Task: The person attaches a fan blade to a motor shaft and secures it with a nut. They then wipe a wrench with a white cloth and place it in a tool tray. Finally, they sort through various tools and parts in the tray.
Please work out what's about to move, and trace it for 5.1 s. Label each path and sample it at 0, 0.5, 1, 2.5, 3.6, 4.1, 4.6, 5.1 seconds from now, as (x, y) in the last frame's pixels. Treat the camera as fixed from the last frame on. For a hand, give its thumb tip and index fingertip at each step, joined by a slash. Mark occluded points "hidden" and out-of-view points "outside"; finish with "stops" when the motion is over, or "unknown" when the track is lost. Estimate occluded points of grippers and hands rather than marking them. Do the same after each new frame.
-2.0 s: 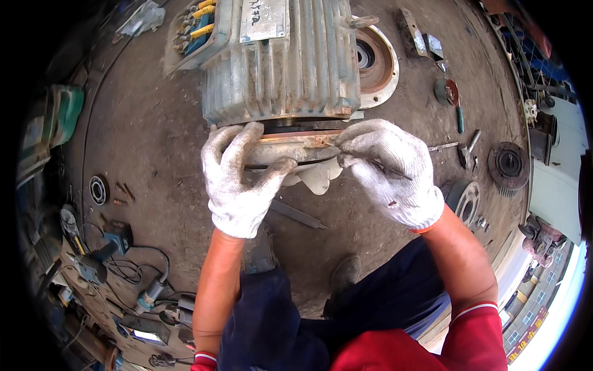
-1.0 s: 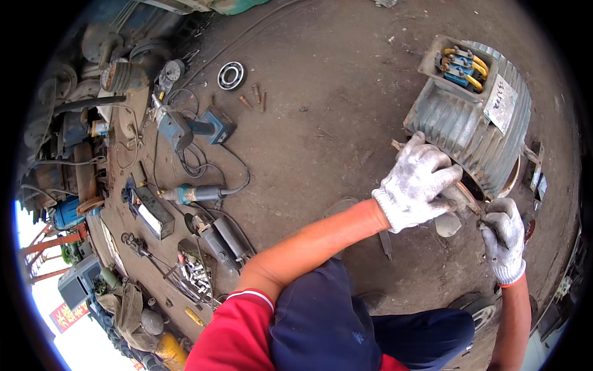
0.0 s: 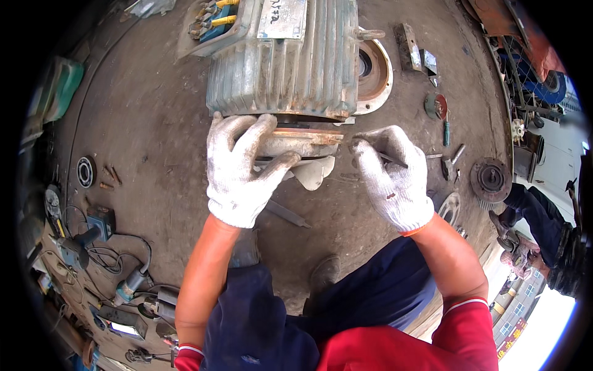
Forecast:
off-white motor fan blade: (308, 171) (317, 168) (317, 168) hidden (278, 154) stops
small steel wrench: (387, 159) hidden hidden (352, 150) hidden hidden hidden hidden
left hand: (292, 160)/(271, 121) (305, 159)/(297, 120) (305, 157)/(298, 118) (248, 145)/(234, 113) (241, 286)/(241, 285) (265, 314)/(261, 307) (217, 318)/(216, 314) (133, 312)/(131, 318)
right hand: (356, 147)/(362, 145) (364, 137)/(359, 142) (367, 136)/(359, 136) (337, 162)/(343, 154) (300, 8)/outside (286, 7)/outside (305, 8)/outside (324, 5)/outside

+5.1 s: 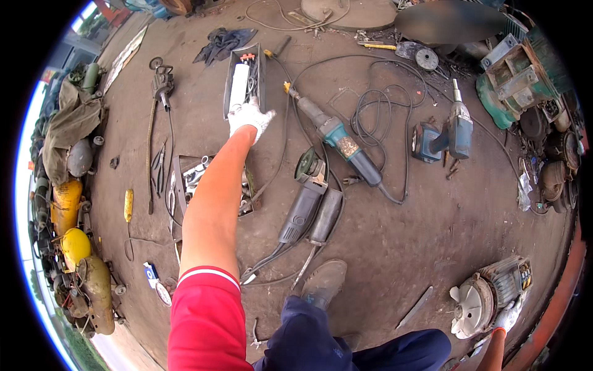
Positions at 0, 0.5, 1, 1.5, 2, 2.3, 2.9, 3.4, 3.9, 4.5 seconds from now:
rectangular grey metal tool tray: (244, 83) (267, 121) (283, 160) stops
folded roll of white paper: (239, 84) (239, 84) (279, 160) (227, 170) (217, 212) (215, 222) (215, 222) (215, 222) (215, 222) (251, 233)
small steel wrench: hidden hidden hidden hidden hidden hidden hidden hidden (324, 255) (354, 259)
left hand: (271, 112)/(254, 101) (296, 168)/(280, 158) (283, 186)/(266, 168) (248, 188)/(226, 187) (228, 222)/(207, 211) (289, 184)/(290, 163) (294, 156)/(288, 141) (291, 142)/(286, 134) (332, 258)/(331, 249) (246, 236)/(250, 224)
right hand: (514, 302)/(521, 294) (515, 307)/(523, 298) (516, 308)/(524, 297) (519, 307)/(526, 295) (517, 304)/(526, 294) (516, 307)/(525, 301) (491, 294)/(502, 278) (437, 276)/(442, 258) (356, 254)/(340, 224) (374, 268)/(375, 253)

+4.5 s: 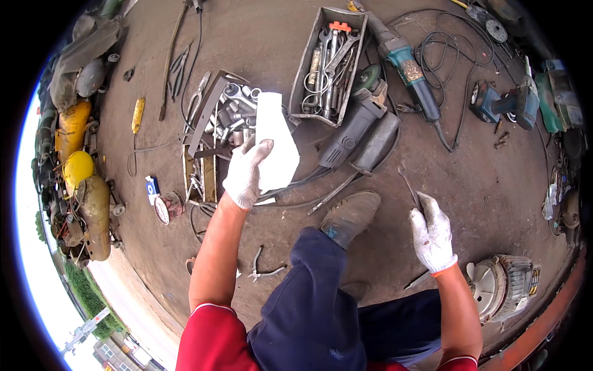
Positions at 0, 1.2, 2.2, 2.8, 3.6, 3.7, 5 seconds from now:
folded roll of white paper: (274, 141) (395, 188) (372, 182) (241, 157) (237, 116) stops
torn white wiping sheet: hidden hidden (399, 228) (427, 227) (382, 163) (383, 164) (447, 226)
small steel wrench: (410, 190) (463, 184) (453, 187) (453, 187) (443, 185) (442, 184) (426, 239)
left hand: (267, 144)/(273, 133) (401, 199)/(399, 178) (386, 190)/(375, 172) (246, 149)/(241, 143) (368, 165)/(367, 154) (369, 166)/(369, 156) (419, 240)/(429, 220)
right hand: (414, 211)/(417, 194) (398, 215)/(449, 167) (402, 222)/(409, 229) (437, 235)/(434, 233) (418, 194)/(430, 202) (418, 193)/(429, 201) (434, 242)/(439, 236)

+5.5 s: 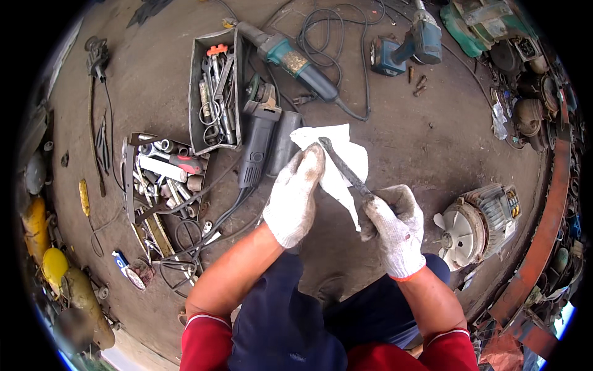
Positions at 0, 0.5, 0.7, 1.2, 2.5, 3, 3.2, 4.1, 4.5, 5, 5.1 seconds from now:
torn white wiping sheet: (335, 165) (352, 205) (353, 201) (171, 167) (302, 178) (344, 171) (364, 175) (330, 217) (338, 156) (353, 228) (354, 223)
small steel wrench: (347, 171) (359, 209) (360, 211) (330, 152) hidden hidden hidden hidden hidden hidden hidden
large open-ended steel wrench: (223, 79) (223, 79) (223, 79) (223, 79) (328, 166) (389, 163) (353, 172) (365, 242) (358, 203) (367, 212) (378, 207)
wire hook with ring handle: (210, 113) (210, 113) (210, 113) (210, 113) (266, 222) (295, 193) (305, 183) stops
left hand: (311, 148)/(325, 144) (349, 213)/(341, 207) (352, 215)/(344, 205) (169, 166)/(172, 164) (302, 195)/(296, 183) (344, 171)/(341, 178) (365, 174)/(367, 175) (330, 225)/(326, 216) (336, 150)/(349, 151) (365, 225)/(350, 223) (364, 229)/(346, 230)
right hand: (372, 198)/(374, 199) (374, 195)/(380, 174) (380, 203)/(374, 195) (365, 161)/(358, 157) (333, 177)/(332, 147) (399, 192)/(396, 184) (357, 203)/(361, 193) (399, 255)/(400, 243) (371, 214)/(375, 204) (377, 196)/(379, 183) (388, 195)/(386, 190)

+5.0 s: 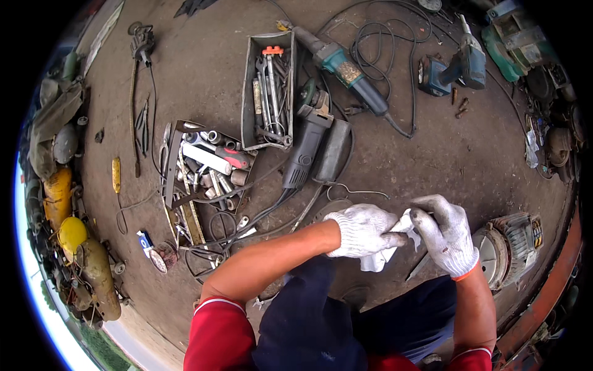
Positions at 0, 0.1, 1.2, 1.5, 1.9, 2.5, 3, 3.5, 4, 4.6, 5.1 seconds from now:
torn white wiping sheet: (391, 239) (393, 235) (282, 187) (303, 185) (377, 185) (289, 209) (267, 162) (242, 227) (396, 170) (385, 202) (356, 155)
large open-ended steel wrench: (410, 225) (419, 221) (261, 111) stops
wire hook with ring handle: (347, 191) (347, 191) (333, 194) (338, 189) (388, 176) (490, 175) (377, 221) (236, 185) hidden hidden hidden
left hand: (404, 238)/(389, 235) (403, 241)/(384, 241) (284, 191)/(288, 184) (305, 194)/(309, 189) (379, 206)/(374, 196) (304, 211)/(299, 213) (267, 159)/(271, 156) (254, 240)/(252, 228) (287, 139)/(286, 135) (272, 119)/(273, 116) (341, 200)/(340, 191)
right hand: (419, 212)/(422, 199) (429, 211)/(427, 207) (342, 195)/(343, 179) (351, 187)/(352, 179) (396, 175)/(385, 168) (504, 177)/(498, 167) (399, 228)/(389, 222) (246, 200)/(246, 185) (390, 175)/(386, 171) (381, 211)/(377, 204) (351, 178)/(346, 172)

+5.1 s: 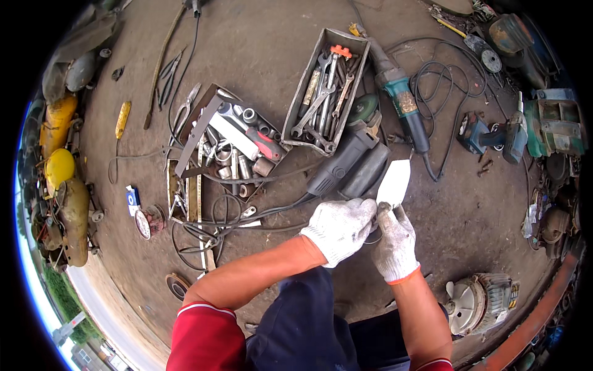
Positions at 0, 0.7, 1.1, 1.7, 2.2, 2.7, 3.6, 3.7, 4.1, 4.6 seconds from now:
torn white wiping sheet: (393, 185) (434, 227) (391, 240) (382, 236) stops
wire hook with ring handle: (372, 234) (319, 132) stops
hex key set in orange holder: (340, 52) (340, 52) (340, 52) (341, 72) (341, 94) (336, 120) stops
steel socket wrench: hidden hidden hidden hidden hidden hidden (291, 76) (286, 77) (295, 74) (321, 70)
left hand: (366, 223)/(368, 215) (313, 131)/(308, 117) (336, 99)/(341, 91) (342, 63)/(339, 52) (328, 103)/(325, 86) (340, 85)/(337, 73) (312, 112)/(310, 95) (312, 116)/(313, 100) (322, 110)/(313, 99) (338, 105)/(332, 93)
right hand: (383, 206)/(377, 197) (429, 236)/(429, 234) (389, 254)/(394, 252) (381, 250)/(389, 249) (382, 244)/(389, 243) stops

